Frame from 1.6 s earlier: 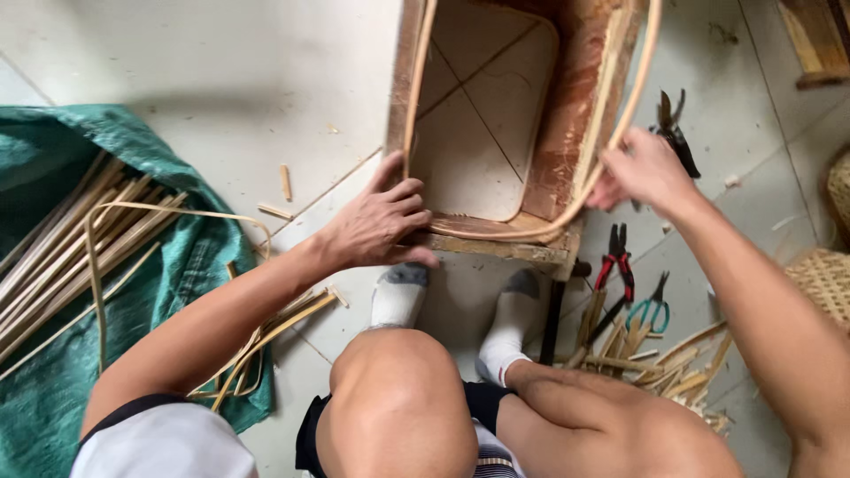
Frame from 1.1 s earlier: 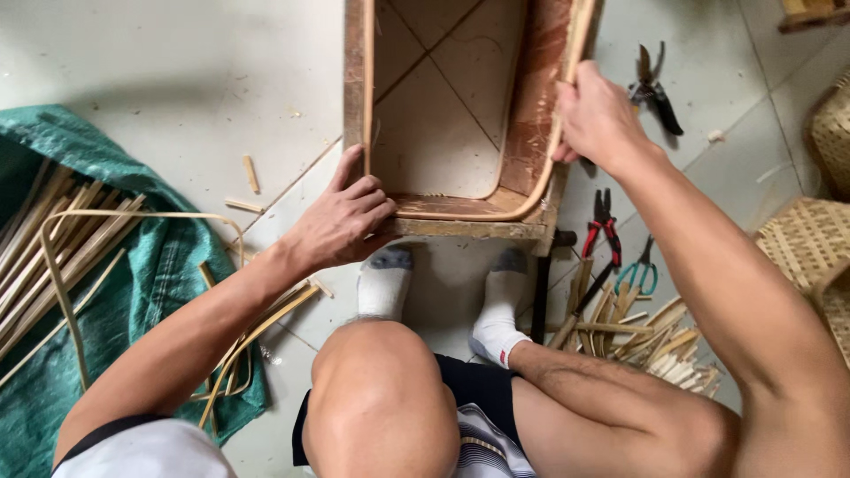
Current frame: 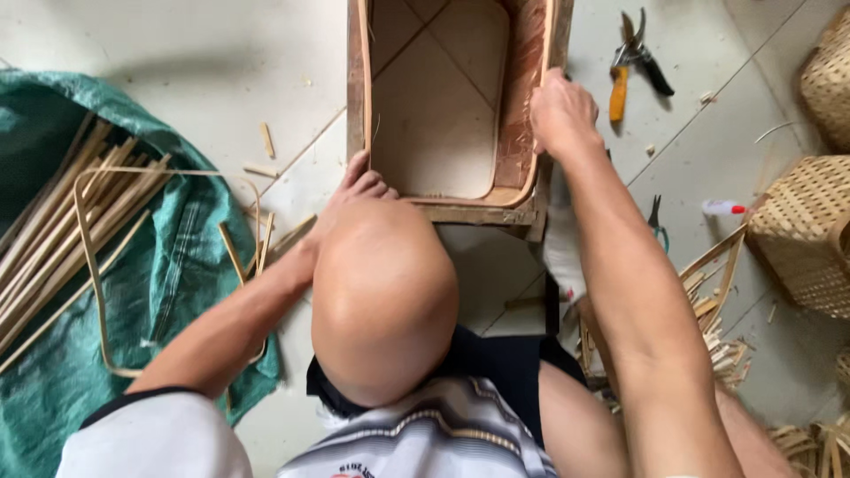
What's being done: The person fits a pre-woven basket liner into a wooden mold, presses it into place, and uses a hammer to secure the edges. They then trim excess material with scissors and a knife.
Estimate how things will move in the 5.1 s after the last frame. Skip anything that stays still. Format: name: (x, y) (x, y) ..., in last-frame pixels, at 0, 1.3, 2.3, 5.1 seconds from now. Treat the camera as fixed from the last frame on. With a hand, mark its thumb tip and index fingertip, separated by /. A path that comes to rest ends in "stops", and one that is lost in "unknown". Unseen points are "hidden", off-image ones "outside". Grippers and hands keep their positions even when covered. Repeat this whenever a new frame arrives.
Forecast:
rounded rectangular rattan rim hoop: (454, 73) (462, 56) (463, 62) (471, 96)
left hand: (390, 207)/(385, 202) (400, 224)/(397, 195) outside unknown
right hand: (540, 86)/(551, 92) outside outside (546, 68)/(563, 56)

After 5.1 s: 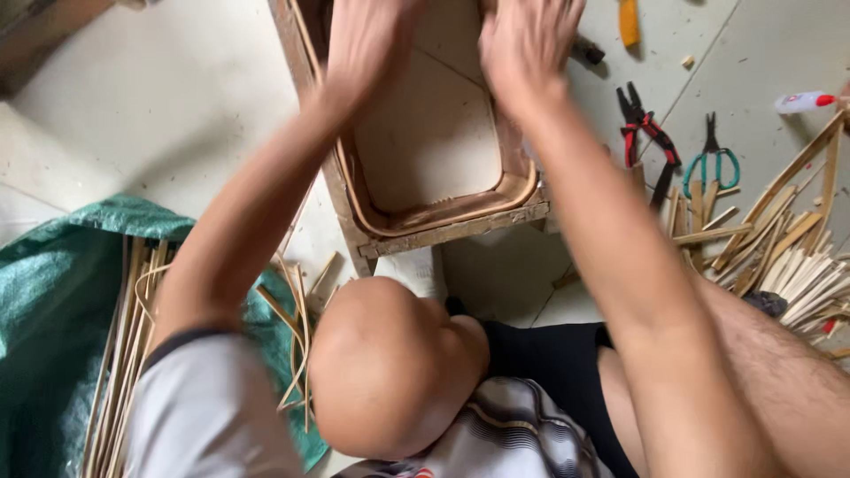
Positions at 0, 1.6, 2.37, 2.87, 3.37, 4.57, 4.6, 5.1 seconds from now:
rounded rectangular rattan rim hoop: (418, 86) (411, 70) (415, 77) (415, 71) (414, 61) (400, 78) (398, 77) (390, 90)
right hand: (492, 17)/outside (497, 15)/outside (494, 33)/outside (494, 28)/outside (505, 37)/(539, 23) (288, 166)/(306, 172) (292, 167)/(309, 173) (425, 264)/(399, 230)

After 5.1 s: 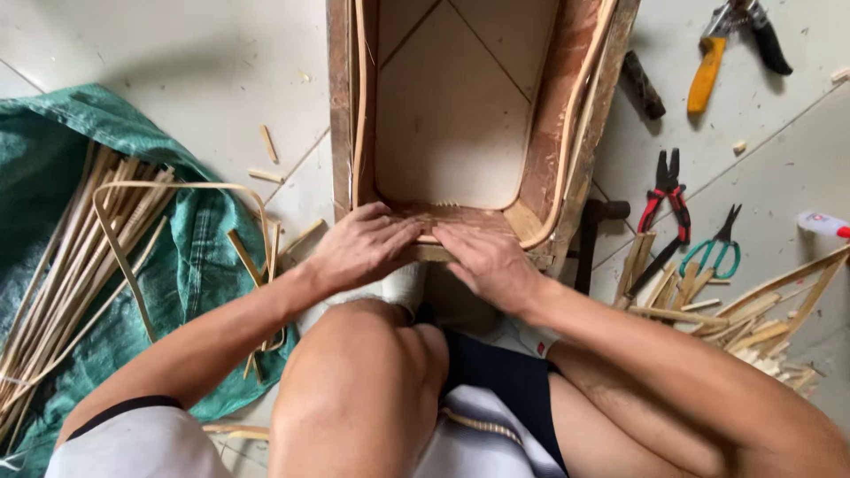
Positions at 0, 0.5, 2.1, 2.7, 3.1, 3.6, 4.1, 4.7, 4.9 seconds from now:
rounded rectangular rattan rim hoop: (471, 80) (480, 73) (471, 79) (476, 79) (499, 69) (542, 87) (515, 40) (490, 58) (490, 55)
dark hammer: (587, 250) (587, 250) (587, 250) (587, 250) (587, 250) (587, 250) (587, 250) (736, 158) (783, 17)
left hand: (399, 249)/(417, 218) (396, 52)/outside outside outside outside outside (640, 26)/(608, 40) (623, 21)/(602, 44) (620, 17)/(601, 40)
right hand: (450, 265)/(437, 225) (509, 103)/(549, 48) (571, 84)/(595, 89) (579, 41)/(619, 35) (605, 68)/(630, 82) (602, 90)/(675, 69) (640, 229)/(647, 242) (723, 125)/(695, 125) outside

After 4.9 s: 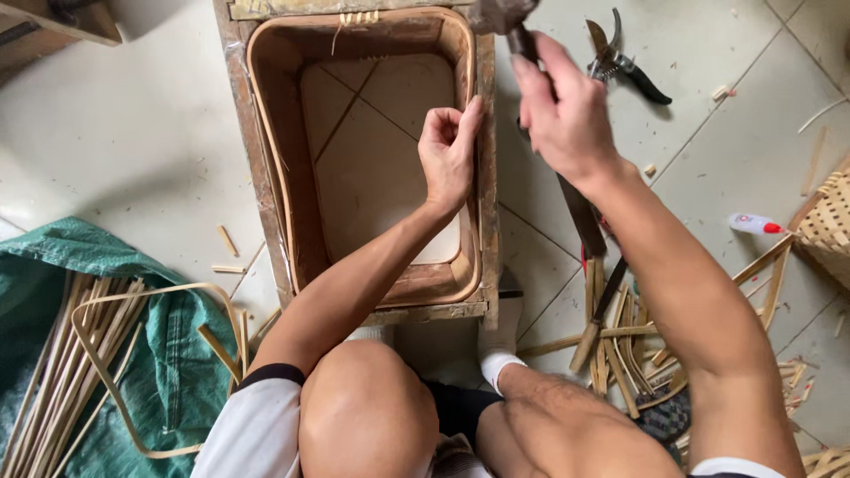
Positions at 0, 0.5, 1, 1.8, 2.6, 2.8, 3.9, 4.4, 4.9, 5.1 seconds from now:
rectangular wooden mold: (369, 159) (369, 159) (369, 159) (369, 159) (369, 159) (369, 159) (369, 159) (369, 159) (381, 171) (383, 177)
rounded rectangular rattan rim hoop: (369, 155) (361, 152) (362, 184) (362, 180) (369, 170) (354, 173) (369, 173) (371, 161) (364, 175) (362, 186)
dark hammer: (545, 113) (568, 166) (546, 271) (538, 277) stops
left hand: (471, 106)/(465, 124) (513, 139)/(457, 83) (488, 156)/(427, 95) (298, 313)/(281, 282) (306, 315)/(292, 287) (296, 316)/(267, 285) (342, 333)/(340, 268) (292, 137)/(226, 127) (286, 137)/(256, 150) (285, 137)/(262, 143)
right hand: (524, 65)/(515, 51) (564, 144)/(555, 122) (539, 272)/(553, 257) (314, 322)/(324, 306) (312, 333)/(321, 321) (322, 329)/(328, 311) (359, 333)/(353, 291) (360, 327)/(338, 301) (452, 193)/(486, 174) (464, 198)/(484, 188)

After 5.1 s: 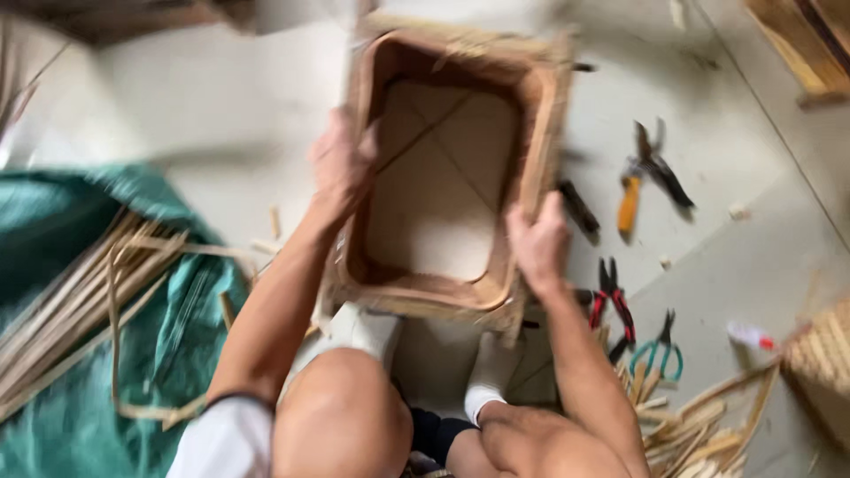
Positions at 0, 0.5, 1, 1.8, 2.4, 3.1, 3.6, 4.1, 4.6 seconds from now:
rectangular wooden mold: (448, 173) (457, 209) (437, 69) stops
rounded rectangular rattan rim hoop: (448, 166) (456, 208) (440, 49) stops
left hand: (375, 118)/(353, 118) (373, 149)/(349, 135) unknown
right hand: (517, 206)/(535, 202) (529, 202)/(535, 202) (516, 291)/(513, 277) (652, 360)/(654, 339) outside (831, 402)/(837, 406) (808, 403)/(818, 411) outside outside

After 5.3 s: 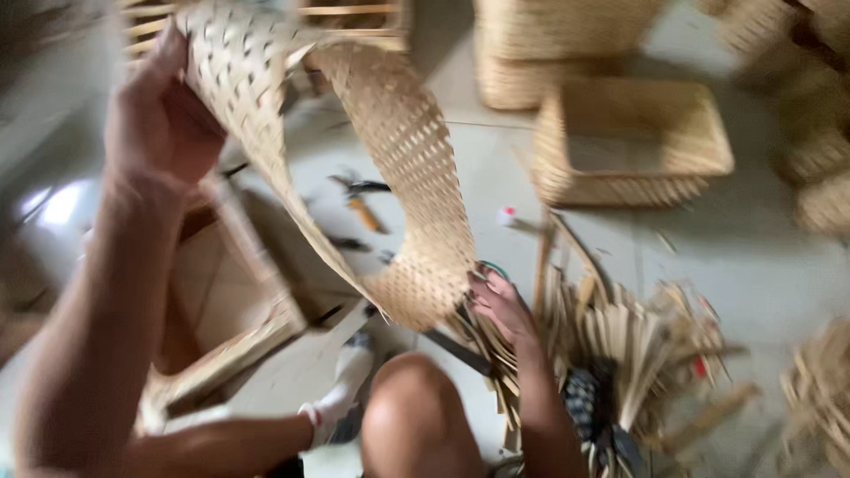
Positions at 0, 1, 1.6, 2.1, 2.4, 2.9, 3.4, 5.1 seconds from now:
rectangular wooden mold: (212, 299) (212, 299) (212, 299) (212, 299) (212, 299) (212, 299) (247, 294) (251, 265)
rounded rectangular rattan rim hoop: (206, 292) (206, 292) (206, 292) (206, 292) (206, 292) (206, 292) (249, 278) (248, 259)
woven bamboo basket liner: (359, 166) outside outside outside outside (1, 346) hidden (214, 268)
left hand: (175, 32)/(214, 17) (164, 261)/(192, 257) (133, 270)/(154, 251) (63, 246)/(65, 222) (110, 246)/(125, 245) (160, 281)/(155, 259) (283, 364)/(271, 360) unknown
right hand: (479, 282)/(475, 266) (207, 201)/(227, 200) (173, 227)/(177, 223) (183, 214)/(191, 214) (179, 203)/(190, 206) (199, 183)/(199, 166) unknown

